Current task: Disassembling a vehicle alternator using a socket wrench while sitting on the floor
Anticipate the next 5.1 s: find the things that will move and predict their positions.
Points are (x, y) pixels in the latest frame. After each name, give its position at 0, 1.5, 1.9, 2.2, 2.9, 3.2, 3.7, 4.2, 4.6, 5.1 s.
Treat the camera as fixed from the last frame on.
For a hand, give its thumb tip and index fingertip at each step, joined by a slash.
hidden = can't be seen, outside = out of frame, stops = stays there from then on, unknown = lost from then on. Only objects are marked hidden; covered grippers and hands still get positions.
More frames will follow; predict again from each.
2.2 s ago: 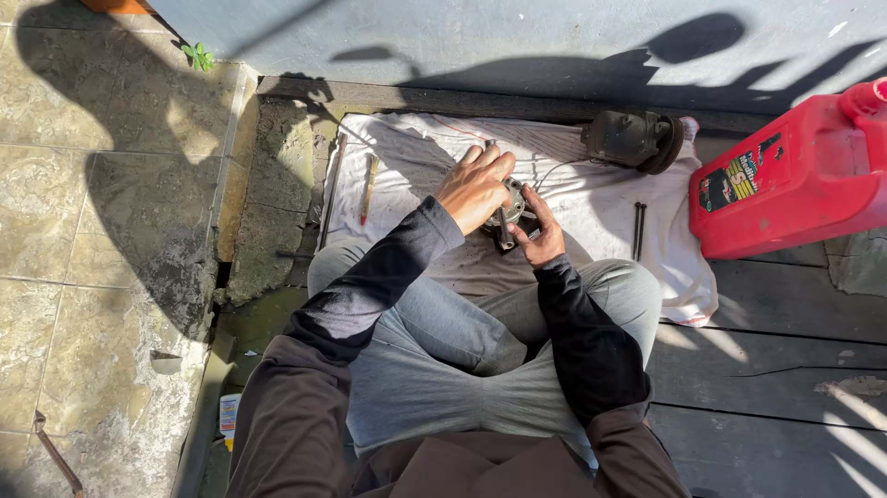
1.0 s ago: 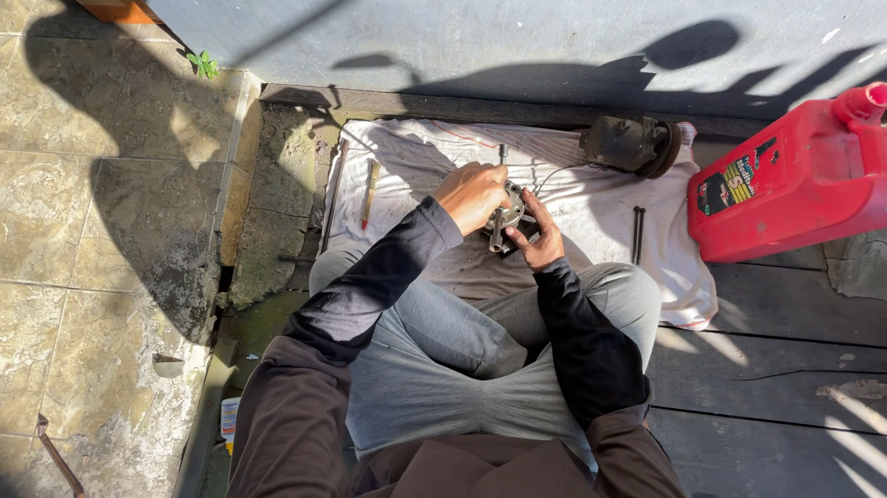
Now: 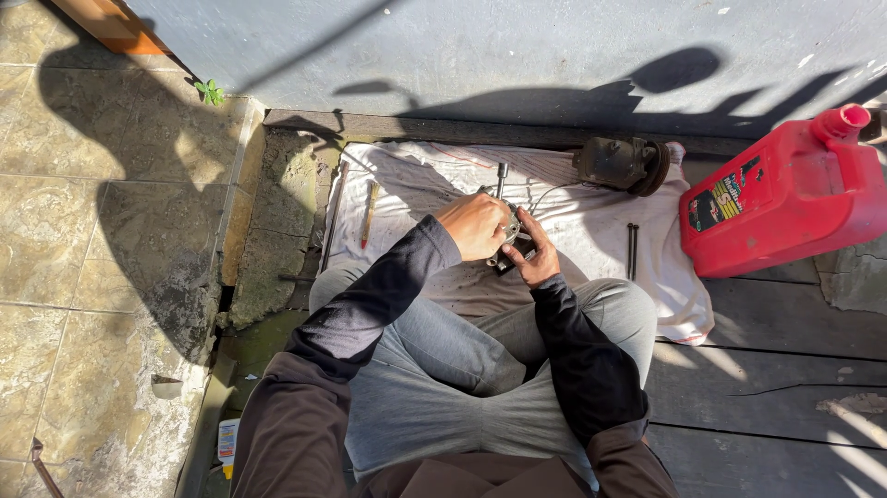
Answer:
Y-shaped socket wrench: (498, 203) (502, 204) (495, 224) (492, 233) (501, 210) (494, 214) (496, 214) (501, 216) (498, 212) (496, 210)
left hand: (501, 226)/(492, 236) (493, 233)/(495, 224) (493, 220)/(499, 225) (511, 213)/(514, 180) (489, 221)/(498, 205) (496, 221)/(506, 222) (506, 214)/(480, 181) (494, 219)/(505, 213) (506, 211)/(523, 199) (489, 227)/(492, 203)

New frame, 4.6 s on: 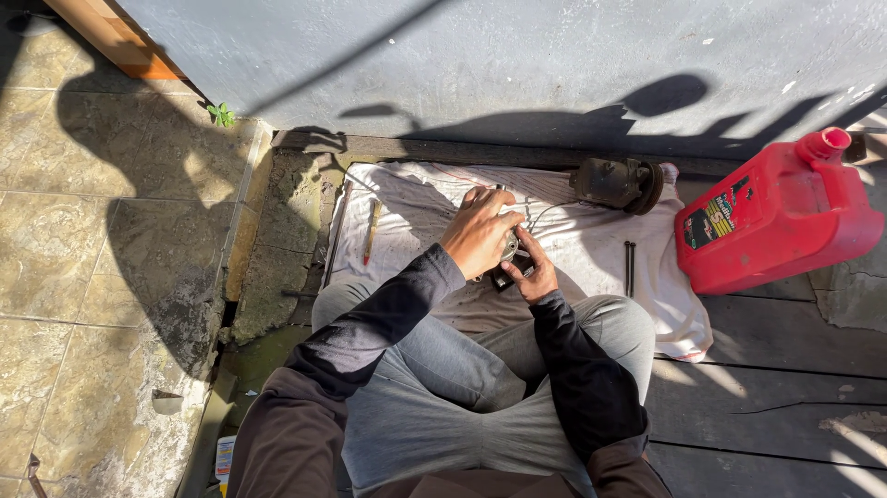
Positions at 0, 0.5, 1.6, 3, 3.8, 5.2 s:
left hand: (505, 230)/(521, 218) (489, 248)/(492, 225) (492, 234)/(510, 230) (493, 242)/(498, 191) (512, 231)/(476, 245) (513, 218)/(473, 190)

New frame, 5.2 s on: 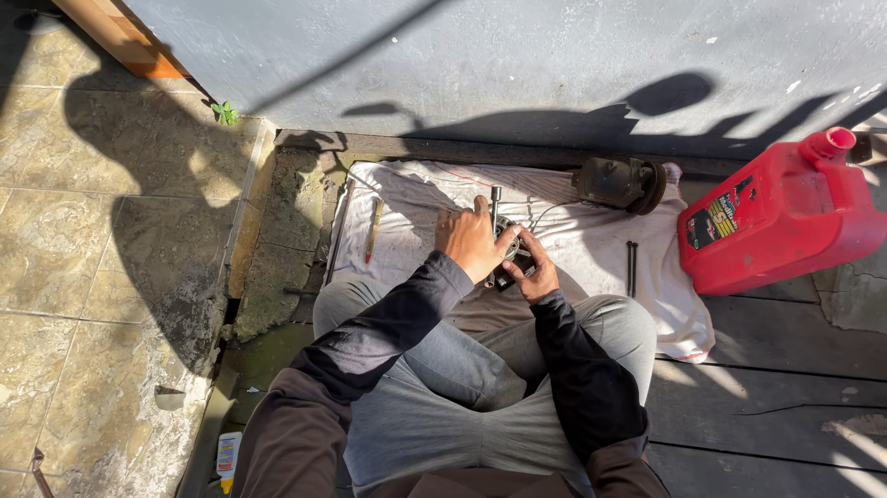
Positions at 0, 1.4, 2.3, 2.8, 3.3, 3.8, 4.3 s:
left hand: (516, 218)/(476, 190) (501, 236)/(507, 238) (476, 233)/(509, 216) (509, 253)/(508, 242) (491, 240)/(507, 246) (525, 246)/(503, 234) (489, 250)/(512, 221)

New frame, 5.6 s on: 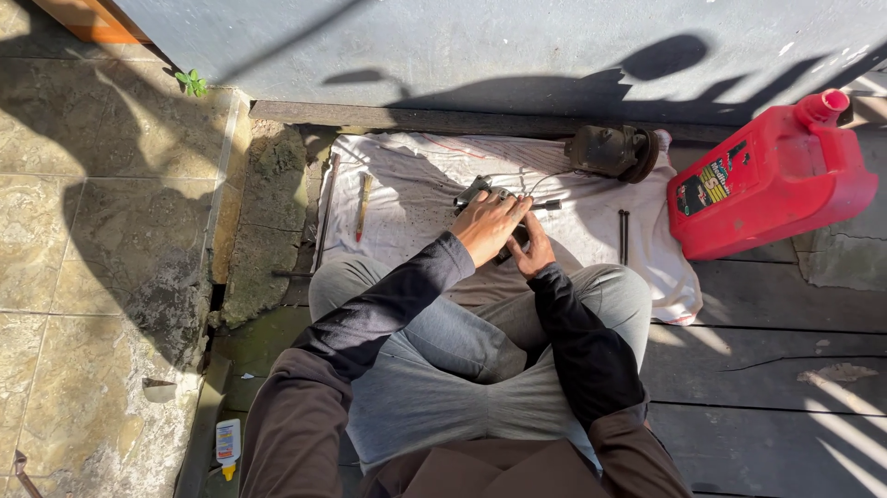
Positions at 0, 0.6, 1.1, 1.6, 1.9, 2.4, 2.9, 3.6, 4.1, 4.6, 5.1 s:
left hand: (501, 227)/(528, 196) (502, 224)/(534, 219) (533, 224)/(513, 211) (535, 211)/(502, 215) (511, 232)/(513, 224) (492, 227)/(517, 157) (490, 234)/(504, 181) (488, 222)/(516, 202) (503, 215)/(515, 192) (498, 212)/(511, 193) (518, 231)/(524, 216)
right hand: (503, 236)/(517, 205) (494, 260)/(523, 210) stops

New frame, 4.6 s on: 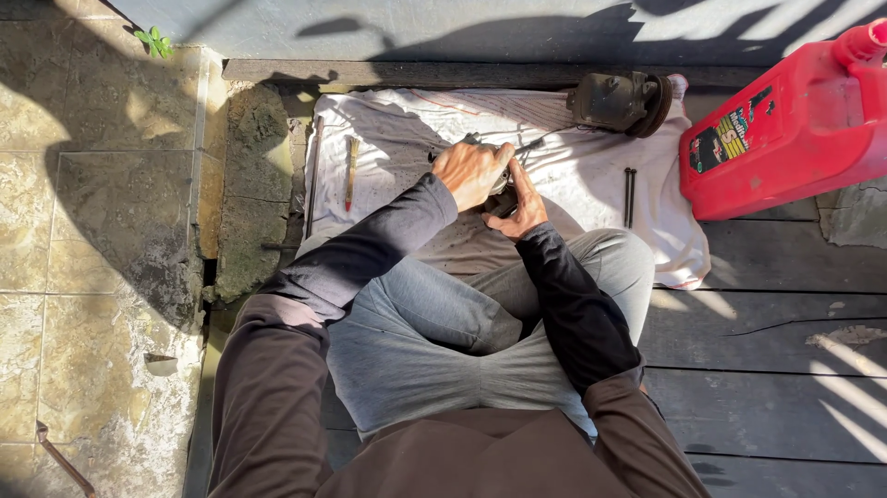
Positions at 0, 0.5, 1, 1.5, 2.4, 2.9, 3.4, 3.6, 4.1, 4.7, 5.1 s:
left hand: (489, 162)/(503, 141) (509, 185)/(516, 167) (502, 161)/(477, 171) (500, 147)/(444, 142) (495, 146)/(469, 129) (500, 161)/(482, 133) (502, 171)/(485, 119) (483, 166)/(436, 91) (496, 188)/(481, 151) (499, 177)/(490, 160) (501, 185)/(485, 174)

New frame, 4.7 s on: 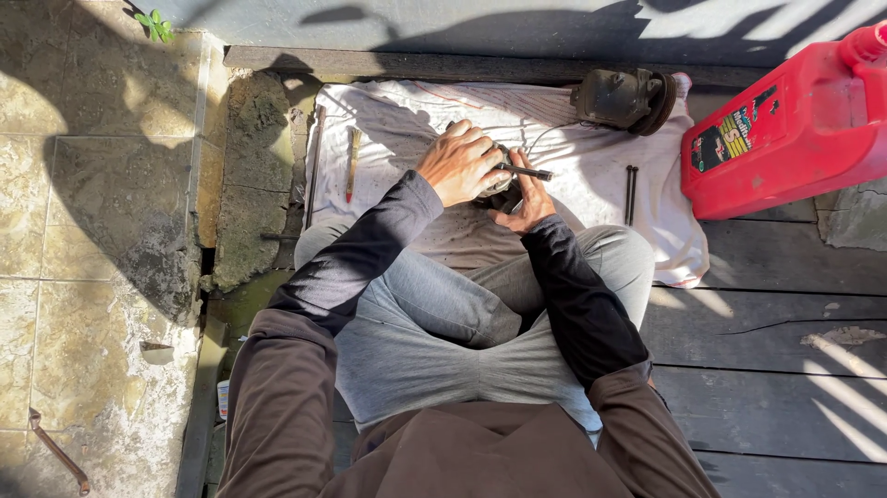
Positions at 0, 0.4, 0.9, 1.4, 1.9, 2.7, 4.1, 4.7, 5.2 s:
Y-shaped socket wrench: (496, 165) (500, 172) (491, 148) (496, 157) (502, 167) (500, 165) (467, 156) (458, 147) (474, 150)
left hand: (506, 172)/(497, 154) (508, 180)/(492, 169) (504, 149)/(480, 153) (494, 179)/(495, 149) (491, 168)/(504, 155) (500, 171)/(505, 150) (467, 158)/(467, 147) (468, 154)/(477, 141) (485, 166)/(490, 156)
right hand: (487, 215)/(509, 147) (485, 200)/(503, 148) (481, 192)/(509, 143) (481, 198)/(510, 147) (487, 202)/(507, 151) (497, 200)/(508, 153) (487, 194)/(511, 143) (490, 196)/(509, 140) (494, 201)/(507, 144)

